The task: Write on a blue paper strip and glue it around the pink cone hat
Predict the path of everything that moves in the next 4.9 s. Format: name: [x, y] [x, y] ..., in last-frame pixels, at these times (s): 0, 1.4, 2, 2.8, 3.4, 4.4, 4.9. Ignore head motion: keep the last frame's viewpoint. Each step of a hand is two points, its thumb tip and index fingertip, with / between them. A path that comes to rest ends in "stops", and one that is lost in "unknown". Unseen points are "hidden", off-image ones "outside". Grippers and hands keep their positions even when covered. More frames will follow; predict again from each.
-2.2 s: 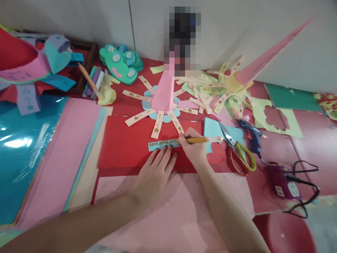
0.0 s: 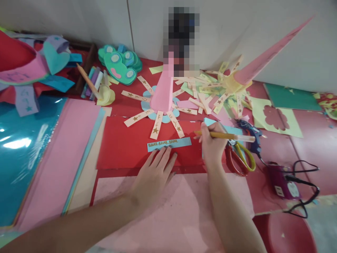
gold marker pen: [225, 136] [195, 143] [190, 144] [201, 141] [197, 143] [197, 143] [201, 142]
blue paper strip with writing: [169, 144] [168, 144] [164, 146] stops
right hand: [202, 123]/[206, 135] [184, 138]/[192, 137] [182, 139]/[186, 139] [181, 131]/[177, 140] [177, 135]/[184, 145] [177, 135]/[185, 145] [180, 134]/[187, 144]

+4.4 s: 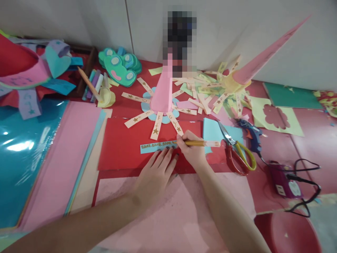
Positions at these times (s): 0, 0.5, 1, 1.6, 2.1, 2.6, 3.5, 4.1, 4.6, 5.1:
gold marker pen: [197, 143] [201, 142] [200, 142] [201, 142] [201, 142] [201, 142] [202, 141] stops
right hand: [178, 135]/[185, 145] [180, 134]/[188, 144] [180, 134]/[187, 144] [181, 134]/[188, 144] [182, 133]/[189, 143] [181, 135]/[189, 144] [182, 133]/[191, 143] stops

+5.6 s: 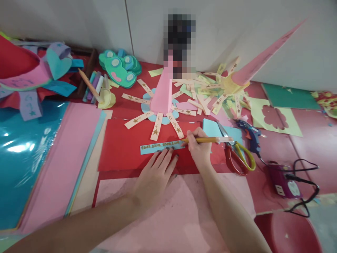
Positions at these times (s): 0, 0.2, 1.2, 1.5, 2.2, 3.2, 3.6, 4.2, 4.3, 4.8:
gold marker pen: [208, 140] [214, 140] [207, 143] [209, 143] [199, 147] [210, 142] [213, 141] [212, 141] [211, 141] [207, 150]
blue paper strip with writing: [163, 147] [163, 147] [163, 147] [163, 147] [163, 147] [175, 140] [180, 139] stops
right hand: [187, 131]/[194, 141] [194, 125]/[194, 131] [191, 130]/[192, 128] [193, 129]/[192, 128] [181, 140]/[185, 132] [194, 132]/[198, 125] [197, 131]/[200, 126] [199, 131]/[200, 126] [198, 131]/[200, 127] [194, 129]/[186, 127]

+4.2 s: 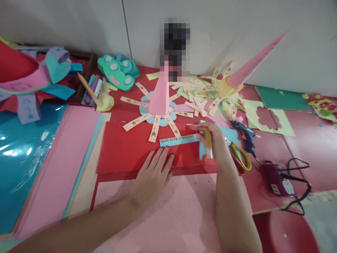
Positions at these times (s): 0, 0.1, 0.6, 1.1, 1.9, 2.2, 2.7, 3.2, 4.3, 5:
gold marker pen: [209, 142] [208, 142] [204, 151] [192, 143] [185, 144] stops
right hand: [196, 133]/[197, 128] [196, 133]/[197, 128] [191, 131]/[183, 129] [175, 134]/[167, 142] [166, 138]/[173, 145] [167, 139]/[174, 147] [166, 139]/[174, 148] [167, 139]/[175, 148] stops

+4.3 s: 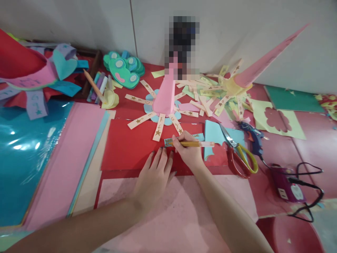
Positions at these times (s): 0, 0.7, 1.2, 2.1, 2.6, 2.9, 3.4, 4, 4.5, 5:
gold marker pen: [192, 144] [193, 144] [195, 143] [194, 144] [197, 144] [198, 143] [198, 144] [198, 143] [238, 139] [209, 141]
left hand: [173, 167]/[170, 154] [172, 168]/[170, 154] [172, 166]/[168, 151] [171, 165]/[168, 152] [171, 165]/[168, 152] [172, 165]/[168, 152] [171, 165]/[168, 152] [172, 165]/[168, 152] [174, 168]/[176, 153] [176, 171]/[178, 154]
right hand: [174, 136]/[180, 146] [174, 138]/[182, 147] [176, 136]/[183, 145] [176, 136]/[184, 146] [179, 136]/[186, 146] [179, 135]/[186, 144] [180, 136]/[186, 145] [181, 138]/[188, 146] [219, 121]/[217, 127] [202, 127]/[202, 126]

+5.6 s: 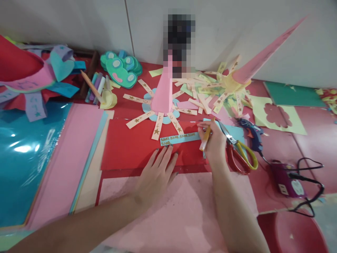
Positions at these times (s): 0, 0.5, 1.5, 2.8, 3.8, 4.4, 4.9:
gold marker pen: [206, 137] [206, 137] [207, 136] [208, 137] [209, 145] [196, 142] [193, 141]
right hand: [200, 129]/[199, 125] [199, 129]/[199, 125] [201, 129]/[199, 124] [196, 132]/[198, 125] [198, 127]/[188, 129] [174, 134]/[181, 142] [173, 135]/[182, 145]

